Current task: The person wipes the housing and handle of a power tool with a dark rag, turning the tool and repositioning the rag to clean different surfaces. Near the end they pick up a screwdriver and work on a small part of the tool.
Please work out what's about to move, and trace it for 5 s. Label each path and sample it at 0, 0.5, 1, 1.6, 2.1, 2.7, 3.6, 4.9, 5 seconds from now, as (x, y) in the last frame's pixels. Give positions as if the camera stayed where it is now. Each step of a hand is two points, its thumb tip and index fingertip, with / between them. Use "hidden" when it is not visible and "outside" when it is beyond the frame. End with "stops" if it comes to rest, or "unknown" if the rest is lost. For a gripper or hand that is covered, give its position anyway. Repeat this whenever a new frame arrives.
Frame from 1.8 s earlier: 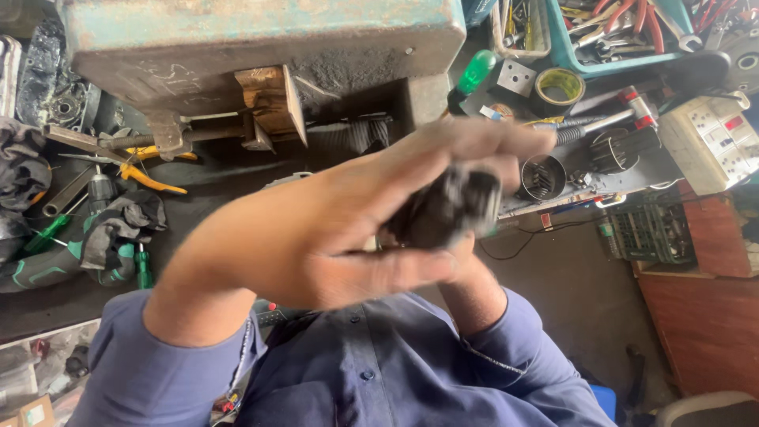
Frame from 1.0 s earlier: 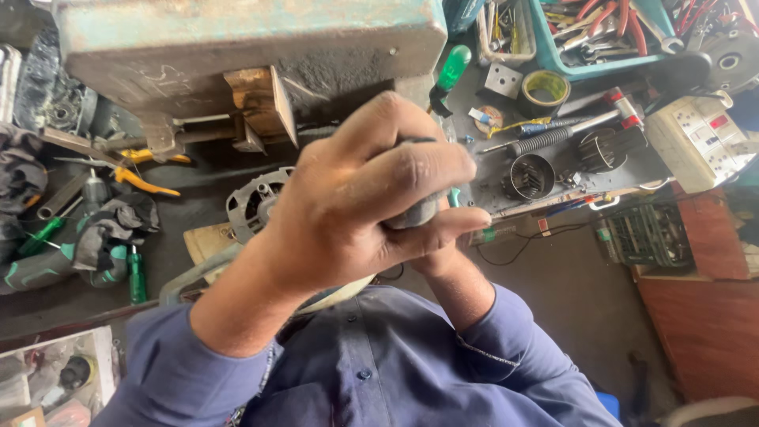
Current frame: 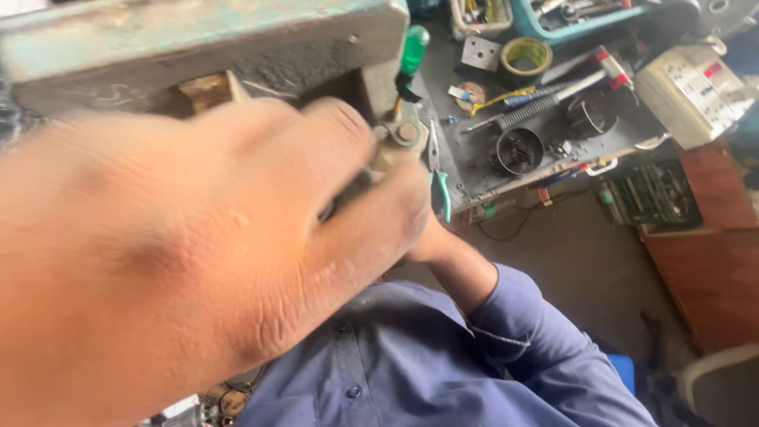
long screwdriver with a cloth-wrapped handle: (350, 196) (349, 199) (360, 144) (407, 157) (364, 228) (364, 151) (342, 261) (275, 213) (273, 210)
left hand: (380, 258)/(410, 176) (407, 222)/(414, 103) (392, 154)/(369, 73) (345, 211)/(348, 185) (350, 229)/(341, 220) (353, 220)/(338, 216) (413, 283)/(399, 271) (347, 215)/(343, 213) (350, 214)/(345, 213)
right hand: (364, 228)/(360, 189) (350, 227)/(335, 208) (383, 226)/(430, 148) (442, 157)/(378, 114) (338, 307)/(302, 159) (378, 207)/(389, 137) (392, 144)/(402, 139) (365, 230)/(361, 218) (365, 229)/(361, 218)

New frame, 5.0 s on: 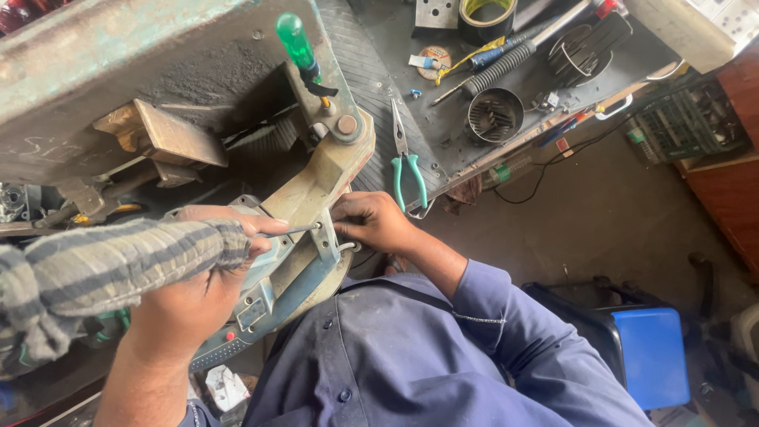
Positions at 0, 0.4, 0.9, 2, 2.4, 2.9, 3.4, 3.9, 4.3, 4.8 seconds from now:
long screwdriver with a cloth-wrapped handle: (166, 256) (167, 241) (237, 197) (269, 200) (292, 204) (289, 173) (286, 220) (286, 184) (305, 195) (301, 212)
left hand: (265, 240)/(257, 240) (267, 238)/(251, 233) (278, 227)/(274, 213) (280, 247)/(289, 236) (277, 241)/(274, 235) (272, 246)/(277, 231) (276, 244)/(271, 222) (281, 237)/(282, 225) (277, 242)/(278, 231) (281, 245)/(284, 231)
right hand: (335, 230)/(329, 220) (336, 229)/(329, 220) (333, 226)/(327, 220) (306, 234)/(305, 214) (328, 228)/(321, 222) (330, 227)/(321, 221) (329, 229)/(324, 197) (326, 229)/(316, 214) (337, 223)/(324, 205) (340, 226)/(331, 209)

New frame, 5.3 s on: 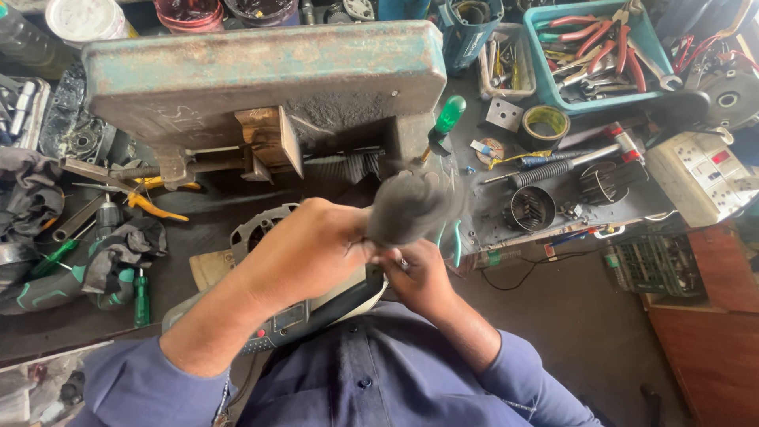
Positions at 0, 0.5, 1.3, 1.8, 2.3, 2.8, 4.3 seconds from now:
long screwdriver with a cloth-wrapped handle: (406, 213) (398, 245) (380, 213) (373, 251) (417, 212) (261, 125) (365, 185)
left hand: (376, 251)/(378, 242) (383, 256)/(386, 228) (387, 259)/(393, 244) (377, 271)/(395, 246) (378, 253)/(389, 234) (350, 197)/(346, 192) (386, 259)/(385, 242)
right hand: (387, 262)/(377, 250) (380, 259)/(388, 242) (378, 265)/(379, 240) (374, 264)/(378, 243) (379, 261)/(379, 244) (382, 250)/(381, 238) (382, 261)/(379, 269)

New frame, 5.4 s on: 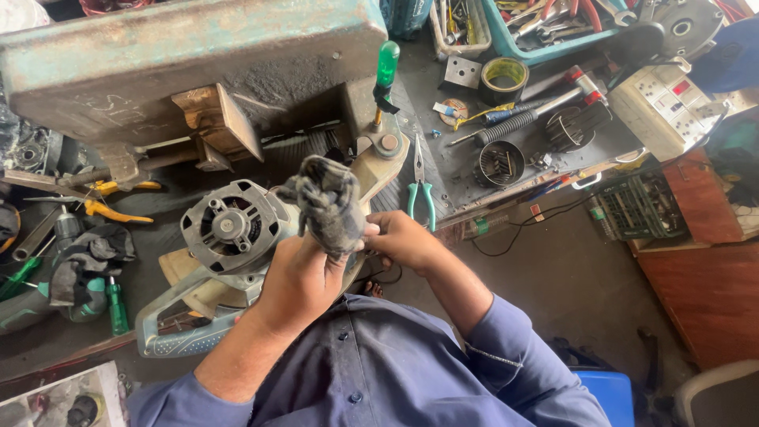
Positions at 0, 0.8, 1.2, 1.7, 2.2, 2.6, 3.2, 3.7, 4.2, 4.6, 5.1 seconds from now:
long screwdriver with a cloth-wrapped handle: (332, 213) (339, 240) (353, 224) (334, 214) (369, 192) (353, 191) (358, 206) (350, 210) (367, 271) (386, 258) (356, 215)
left hand: (352, 240)/(360, 224) (357, 246)/(358, 234) (348, 261)/(346, 230) (328, 270)/(327, 260) (326, 268)/(325, 263) (326, 271)/(325, 260) (326, 273)/(325, 261) (349, 276)/(327, 261) (328, 270)/(322, 275) (329, 271)/(326, 275) (320, 265)/(309, 258)
right hand: (362, 232)/(360, 230) (333, 188)/(319, 232) (385, 194)/(343, 192) (372, 196)/(349, 193) (454, 156)/(387, 155) (410, 156)/(359, 159) (380, 183)/(347, 152) (399, 129)/(329, 194) (362, 239)/(310, 261) (371, 264)/(354, 299) (353, 269)/(332, 215)

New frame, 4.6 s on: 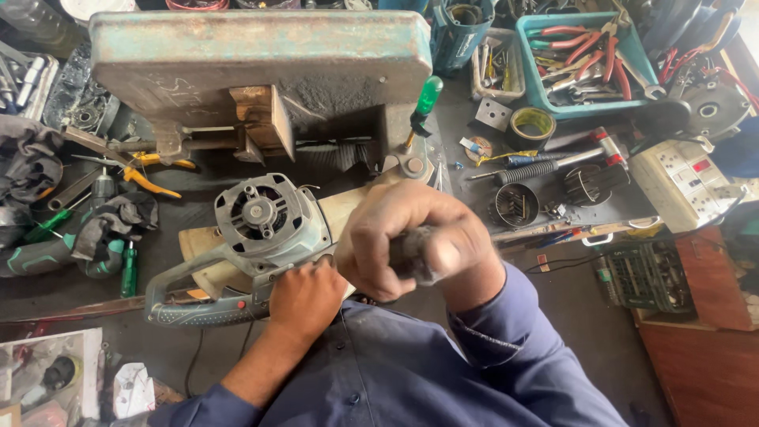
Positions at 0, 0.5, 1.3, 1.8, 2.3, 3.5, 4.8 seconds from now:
long screwdriver with a cloth-wrapped handle: (409, 254) (381, 220) hidden hidden (418, 245) (380, 220) (441, 240)
left hand: (334, 276)/(331, 279) (333, 264)/(325, 254) (426, 292)/(382, 240) (438, 254)/(375, 223) (477, 301)/(442, 288) (395, 234)/(381, 187) (372, 254)/(357, 240)
right hand: (400, 252)/(373, 287) (371, 266)/(358, 217) (324, 278)/(329, 218) (332, 267)/(330, 203) (320, 290)/(320, 219) (362, 255)/(366, 235) (358, 267)/(360, 256)

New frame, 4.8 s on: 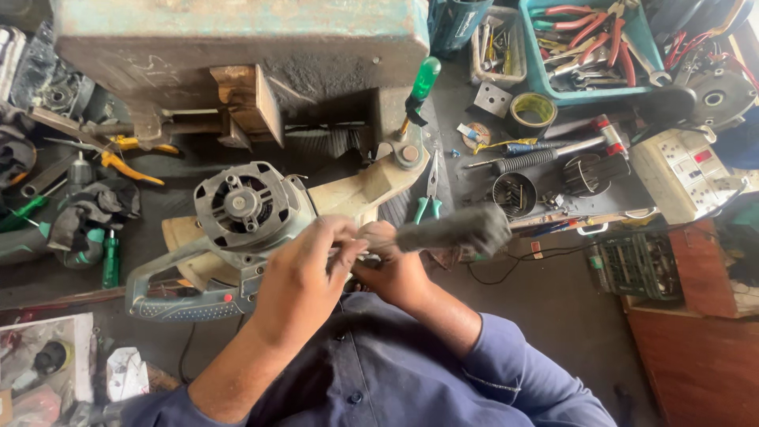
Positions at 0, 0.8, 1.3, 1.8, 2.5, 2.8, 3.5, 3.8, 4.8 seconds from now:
long screwdriver with a cloth-wrapped handle: (436, 234) (265, 253) (280, 250) (324, 221) (316, 218) (304, 237) (144, 329) (127, 343) (83, 344)
left hand: (364, 248)/(348, 233) (333, 241)/(335, 238) (341, 245)/(340, 240) (347, 253)/(353, 238) (354, 246)/(345, 229) (351, 242)/(357, 223) (285, 276)/(276, 263) (256, 293)/(242, 284) (218, 302)/(222, 291)
right hand: (350, 259)/(352, 248) (359, 262)/(356, 238) (351, 260)/(352, 240) (357, 252)/(344, 238) (358, 258)/(357, 235) (349, 256)/(356, 238) (349, 250)/(350, 241) (352, 247)/(353, 239) (507, 186)/(514, 186)

